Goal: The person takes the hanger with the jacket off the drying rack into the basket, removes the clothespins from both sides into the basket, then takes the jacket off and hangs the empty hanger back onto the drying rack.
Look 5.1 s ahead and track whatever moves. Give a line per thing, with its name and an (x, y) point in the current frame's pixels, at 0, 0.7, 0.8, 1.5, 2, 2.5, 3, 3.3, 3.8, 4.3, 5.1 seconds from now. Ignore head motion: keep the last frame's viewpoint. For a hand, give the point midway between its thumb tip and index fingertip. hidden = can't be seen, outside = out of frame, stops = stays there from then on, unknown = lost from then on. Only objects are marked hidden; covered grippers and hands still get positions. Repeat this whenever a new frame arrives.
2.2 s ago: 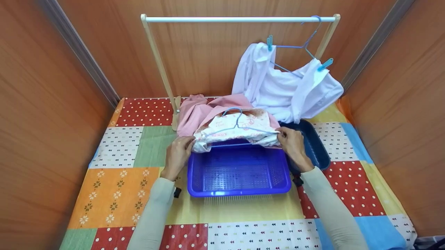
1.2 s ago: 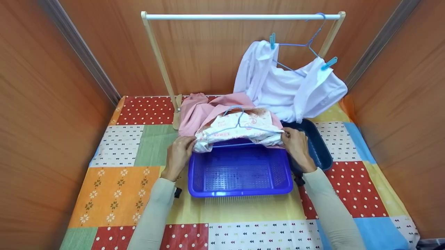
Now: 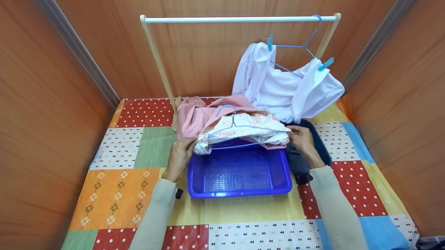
light blue wire hanger: (234, 132) (233, 132) (232, 132) (232, 133) (232, 133) (232, 133) (232, 134) (233, 133) (235, 134) (241, 133) (257, 127)
right hand: (284, 131) (282, 131) (281, 131) (280, 138) (280, 130) (268, 132) (267, 132) (268, 133) (271, 135) (281, 132) (300, 127)

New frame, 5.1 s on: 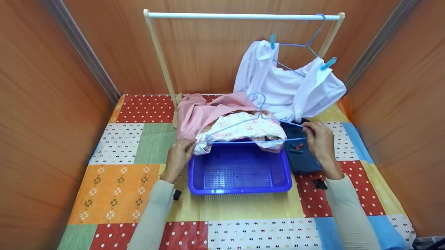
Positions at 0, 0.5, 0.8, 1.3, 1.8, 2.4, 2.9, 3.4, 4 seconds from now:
light blue wire hanger: (258, 125) (264, 116) (263, 110) (258, 96) (255, 80) (248, 62) (238, 52) (225, 42) (218, 47)
right hand: (301, 126) (307, 122) (307, 116) (300, 104) (296, 92) (288, 75) (278, 61) (264, 52) (255, 56)

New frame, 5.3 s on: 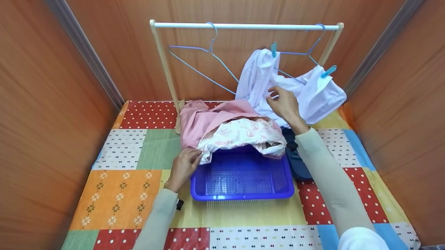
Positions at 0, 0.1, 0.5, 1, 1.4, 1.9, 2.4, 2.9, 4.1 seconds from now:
left hand: (198, 154) (198, 154) (198, 154) (196, 152) (196, 151) (208, 154) (222, 170) (206, 150) (184, 131)
right hand: (265, 95) (267, 98) (277, 118) (278, 138) (276, 142) (264, 155) (254, 172) (266, 147) (266, 125)

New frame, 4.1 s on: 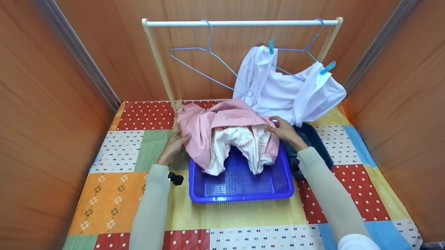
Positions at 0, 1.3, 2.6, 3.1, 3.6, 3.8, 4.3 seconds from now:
pink jacket with white patterned lining: (229, 132) (230, 134) (232, 143) stops
left hand: (182, 132) (211, 126) (233, 167) (209, 148) (209, 150) (213, 154) (219, 173)
right hand: (265, 123) (259, 125) (249, 157) (252, 138) (262, 123) stops

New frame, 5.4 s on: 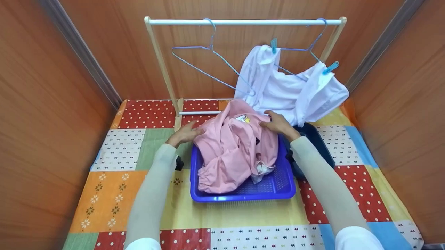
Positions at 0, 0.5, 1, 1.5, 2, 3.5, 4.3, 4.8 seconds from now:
left hand: (198, 126) (199, 133) (198, 127) (205, 123) (214, 136) (231, 176) (221, 133) (224, 134)
right hand: (259, 118) (258, 119) (258, 118) (256, 116) (253, 128) (244, 172) (251, 123) (250, 119)

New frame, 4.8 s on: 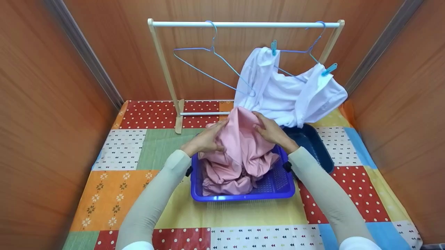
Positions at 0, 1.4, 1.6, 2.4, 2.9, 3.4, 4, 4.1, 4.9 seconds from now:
pink jacket with white patterned lining: (239, 149) (239, 154) (238, 154) stops
left hand: (224, 134) (226, 181) (227, 184) (223, 145) (224, 126) (220, 125) (218, 132) (217, 132) (222, 130)
right hand: (250, 119) (233, 179) (233, 183) (239, 146) (241, 129) (240, 128) (239, 129) (240, 128) (245, 128)

